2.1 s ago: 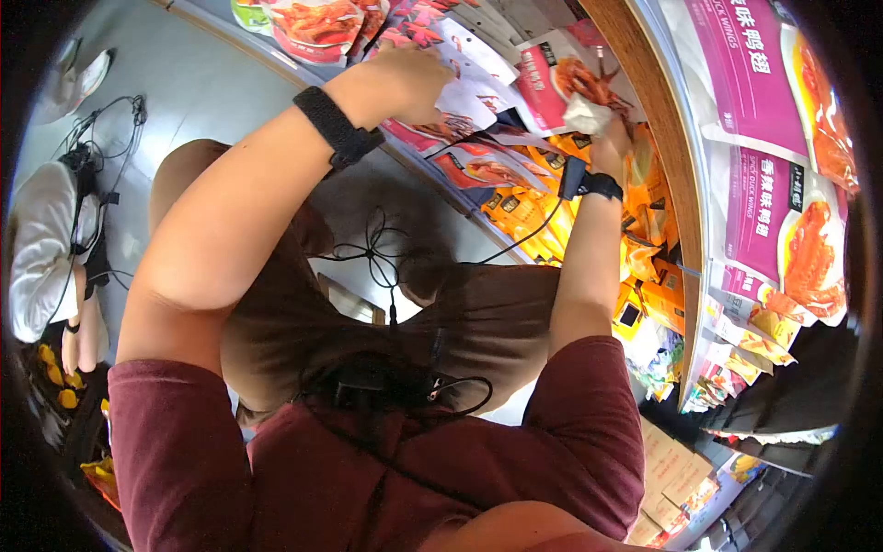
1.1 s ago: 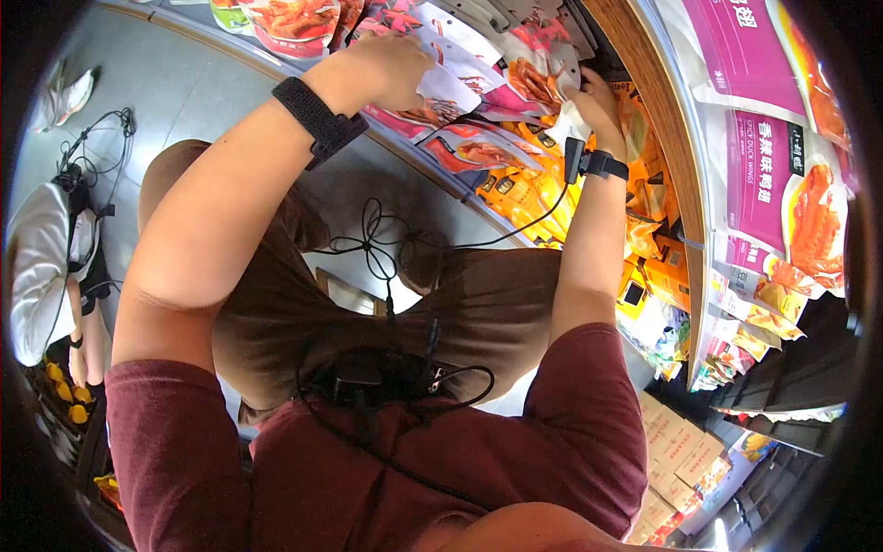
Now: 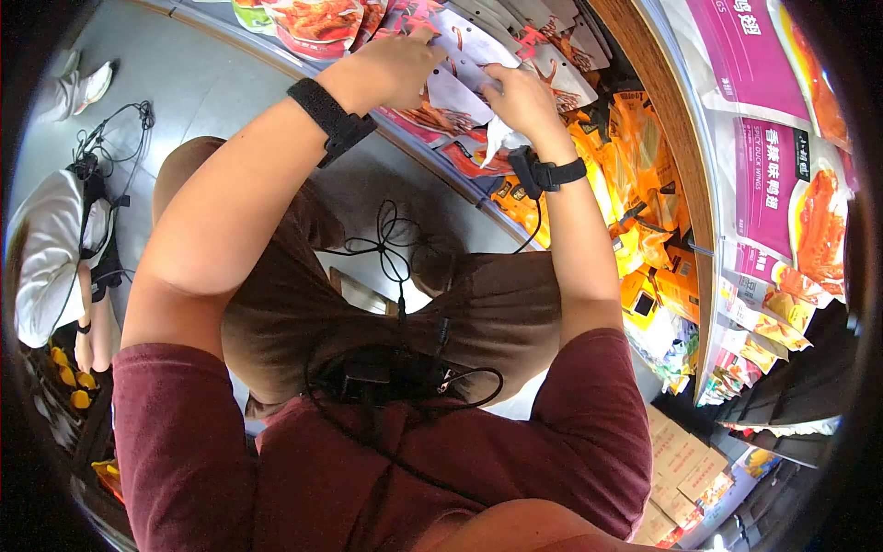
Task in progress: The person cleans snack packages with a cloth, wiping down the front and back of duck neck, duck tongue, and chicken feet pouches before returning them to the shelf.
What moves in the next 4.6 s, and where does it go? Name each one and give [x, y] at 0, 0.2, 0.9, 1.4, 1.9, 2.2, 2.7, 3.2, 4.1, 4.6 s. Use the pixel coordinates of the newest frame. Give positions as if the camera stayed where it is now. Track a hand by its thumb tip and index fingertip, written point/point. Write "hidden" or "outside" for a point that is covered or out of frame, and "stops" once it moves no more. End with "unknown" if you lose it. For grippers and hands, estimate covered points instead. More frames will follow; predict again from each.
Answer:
white wiping cloth: [499, 137] [490, 144] [507, 113] [550, 135] [668, 314] [658, 339] [727, 309] [731, 325] [717, 319] [734, 303]
pink and white duck tongue pouch: [469, 52] [475, 58] [460, 58] [511, 52] [766, 322] [714, 402] [761, 326] [777, 277] [796, 280] [779, 265]
left hand: [410, 94]/[438, 58] [417, 88]/[452, 52] [428, 106]/[441, 74] [429, 99]/[448, 55] [551, 61]/outside [545, 225]/[577, 176] [620, 219]/[638, 169] [653, 160]/[651, 113] [656, 124]/[660, 109] [638, 117]/[636, 102]
right hand: [484, 91]/[485, 73] [467, 94]/[461, 76] [494, 65]/[504, 49] [587, 84]/[582, 60] [722, 287]/[745, 288] [716, 305]/[727, 298] [753, 338]/[764, 314] [738, 333]/[756, 320] [702, 328]/[731, 323] [692, 307]/[720, 323]

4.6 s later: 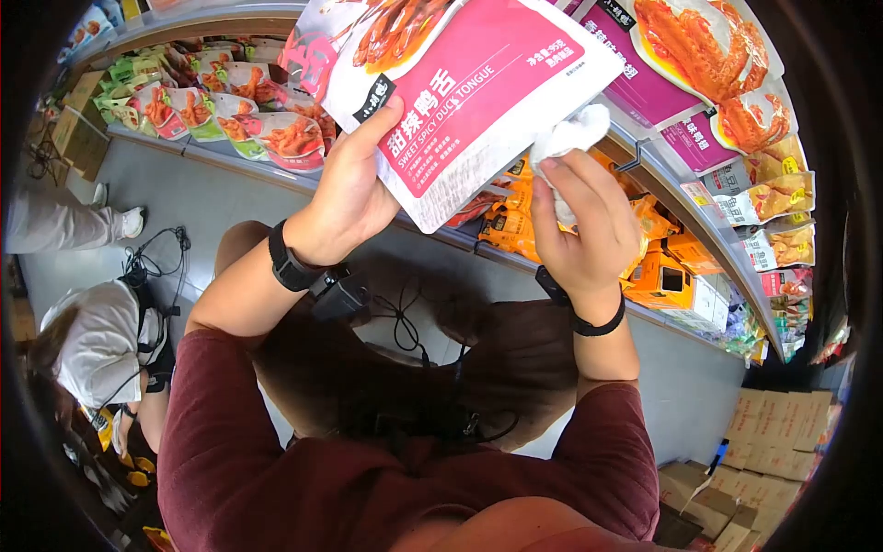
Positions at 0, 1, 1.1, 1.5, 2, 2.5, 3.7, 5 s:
white wiping cloth: [568, 145] [471, 200] [454, 216] [540, 153] [544, 165] [483, 179] [539, 123] [448, 217]
pink and white duck tongue pouch: [448, 76] [416, 80] [417, 81] [413, 76] [421, 86] [406, 82] [411, 93] [396, 71]
left hand: [393, 97]/[425, 90] [377, 100]/[395, 80] [380, 101]/[397, 83] [378, 103]/[392, 79] [392, 117]/[401, 95] [372, 107]/[397, 91] [391, 120]/[413, 102] [361, 105]/[371, 81]
right hand: [544, 179]/[552, 163] [461, 215]/[457, 192] [447, 226]/[438, 208] [527, 167]/[531, 138] [547, 159]/[561, 111] [457, 210]/[444, 183] [523, 162]/[519, 119] [465, 214]/[450, 201]

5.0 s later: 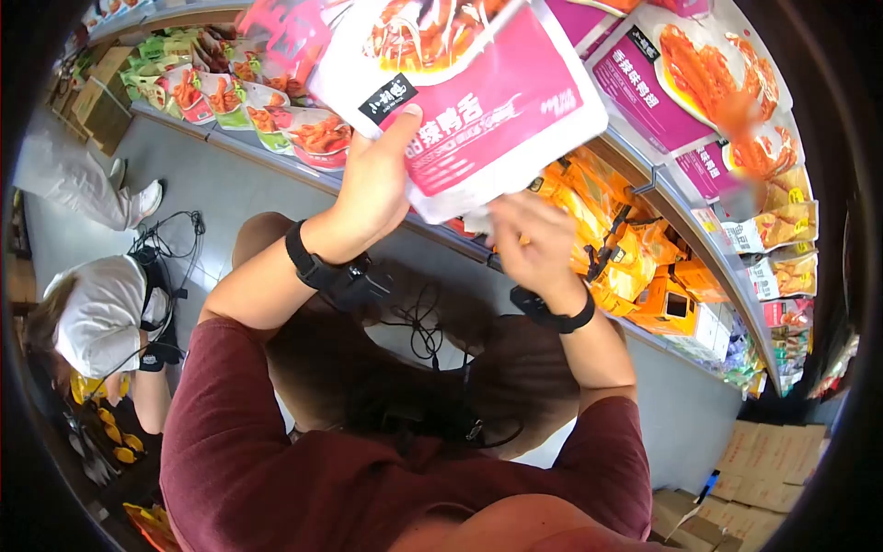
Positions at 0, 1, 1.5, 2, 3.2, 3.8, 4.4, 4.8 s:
white wiping cloth: [483, 221] [505, 164] [557, 144] [604, 132] hidden hidden [655, 153] [463, 195]
pink and white duck tongue pouch: [453, 80] [538, 154] [524, 146] [525, 142] [594, 160] [551, 153] [510, 141] [524, 152]
left hand: [419, 107]/[427, 86] [467, 172]/[493, 144] [468, 167]/[486, 144] [461, 163]/[476, 136] [488, 282]/[532, 183] [467, 176]/[450, 84] [446, 122]/[469, 133] [463, 155]/[477, 170]
right hand: [499, 221]/[487, 206] [509, 215]/[479, 181] [543, 182]/[539, 156] [589, 162]/[593, 137] [537, 217]/[552, 152] [642, 189]/[598, 142] [651, 202]/[669, 154] [459, 241]/[451, 224]

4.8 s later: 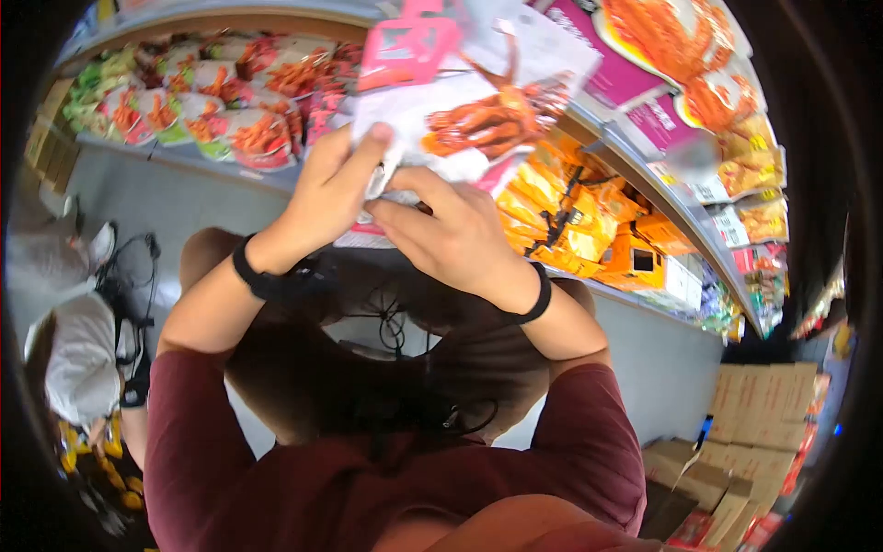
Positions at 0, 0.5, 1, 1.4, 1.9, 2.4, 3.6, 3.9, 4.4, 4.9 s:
white wiping cloth: [393, 177] [440, 153] [434, 170] [457, 180] hidden hidden hidden hidden [396, 104] [391, 109]
pink and white duck tongue pouch: [453, 121] [458, 116] [448, 124] [451, 127] [433, 170] [451, 143] [388, 85] [358, 113] [353, 125] [346, 122]
left hand: [386, 134]/[406, 148] [386, 143]/[400, 157] [390, 130]/[404, 136] [413, 167]/[416, 149] [434, 267]/[436, 181] [402, 259]/[412, 208] [331, 161]/[348, 125] [327, 161]/[339, 138] stops
right hand: [395, 226]/[384, 209] [403, 215]/[398, 193] [414, 193]/[426, 173] [459, 174]/[473, 149] [462, 217]/[465, 179] [507, 138]/[507, 126] [440, 81]/[447, 70] [391, 119]/[393, 104] [373, 106]/[388, 99] [376, 106]/[383, 100]

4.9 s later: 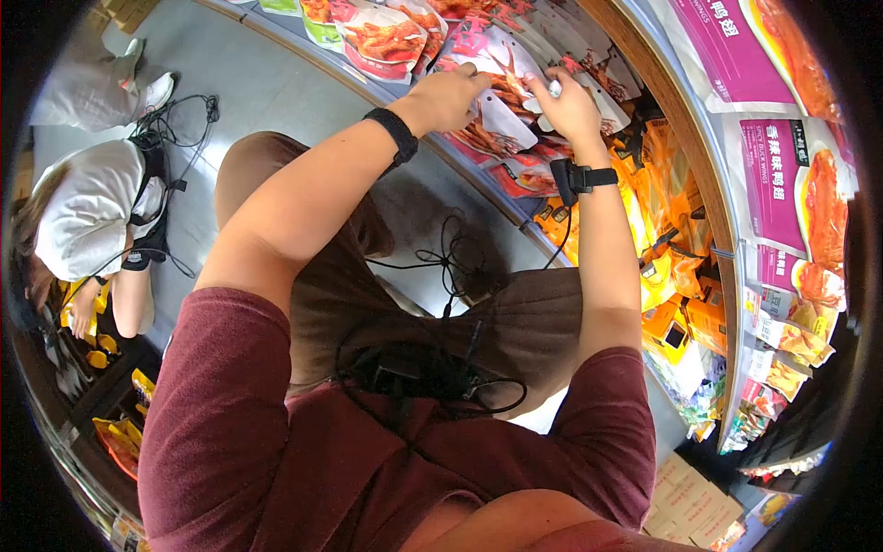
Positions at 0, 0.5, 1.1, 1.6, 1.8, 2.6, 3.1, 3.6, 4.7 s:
white wiping cloth: [555, 88] [563, 124] [434, 38] [412, 24] [414, 7] [700, 271] [769, 349] [760, 332] [765, 321]
pink and white duck tongue pouch: [502, 76] [522, 87] [501, 83] [501, 83] [501, 83] hidden hidden hidden hidden
red and white chicken feet pouch: [379, 37] [379, 37] [379, 37] [366, 38] [350, 24] [599, 149] [679, 174] [698, 130] [689, 108]
left hand: [469, 112]/[486, 84] [459, 116]/[494, 72] [464, 136]/[495, 97] [441, 145]/[436, 136] [429, 129]/[430, 121] [518, 215]/[561, 125] [650, 218]/[675, 176] [682, 85]/[692, 94] [689, 118]/[688, 104]
right hand: [543, 77]/[550, 73] [557, 103]/[568, 90] [397, 17]/outside [383, 11]/outside outside [730, 220]/[719, 212] [789, 391]/[800, 350] [757, 361]/[777, 329] [756, 310]/[786, 300]

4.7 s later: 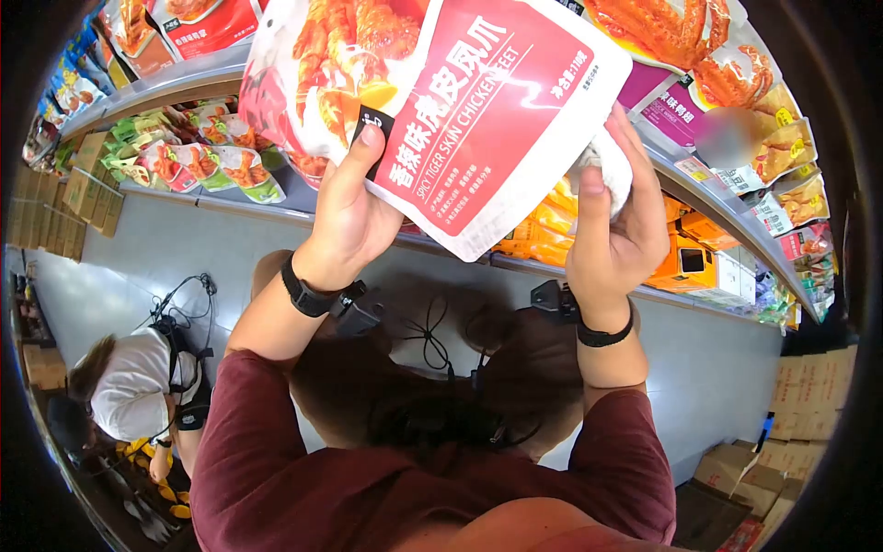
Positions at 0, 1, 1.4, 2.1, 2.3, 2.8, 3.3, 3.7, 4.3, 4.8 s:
white wiping cloth: [604, 166] [575, 128] [529, 99] [497, 114] [574, 95] [472, 140] [598, 97] [545, 93] [582, 118] [509, 119]
red and white chicken feet pouch: [428, 94] [424, 91] [418, 91] [439, 100] [452, 104] [467, 107] [491, 120] [491, 157] [506, 164] [479, 186]
left hand: [362, 124]/[406, 98] [441, 188]/[430, 127] [436, 169]/[432, 110] [449, 177]/[446, 119] [452, 188]/[455, 140] [450, 192]/[462, 145] [465, 207]/[481, 153] [469, 230]/[490, 180] [464, 228]/[483, 169] [440, 189]/[462, 155]
right hand: [582, 168]/[607, 126] [550, 189]/[559, 144] [502, 179]/[491, 128] [480, 201]/[459, 144] [553, 153]/[564, 92] [462, 229]/[440, 175] [566, 148]/[587, 78] [508, 192]/[524, 109] [545, 162]/[584, 95] [485, 211]/[490, 146]

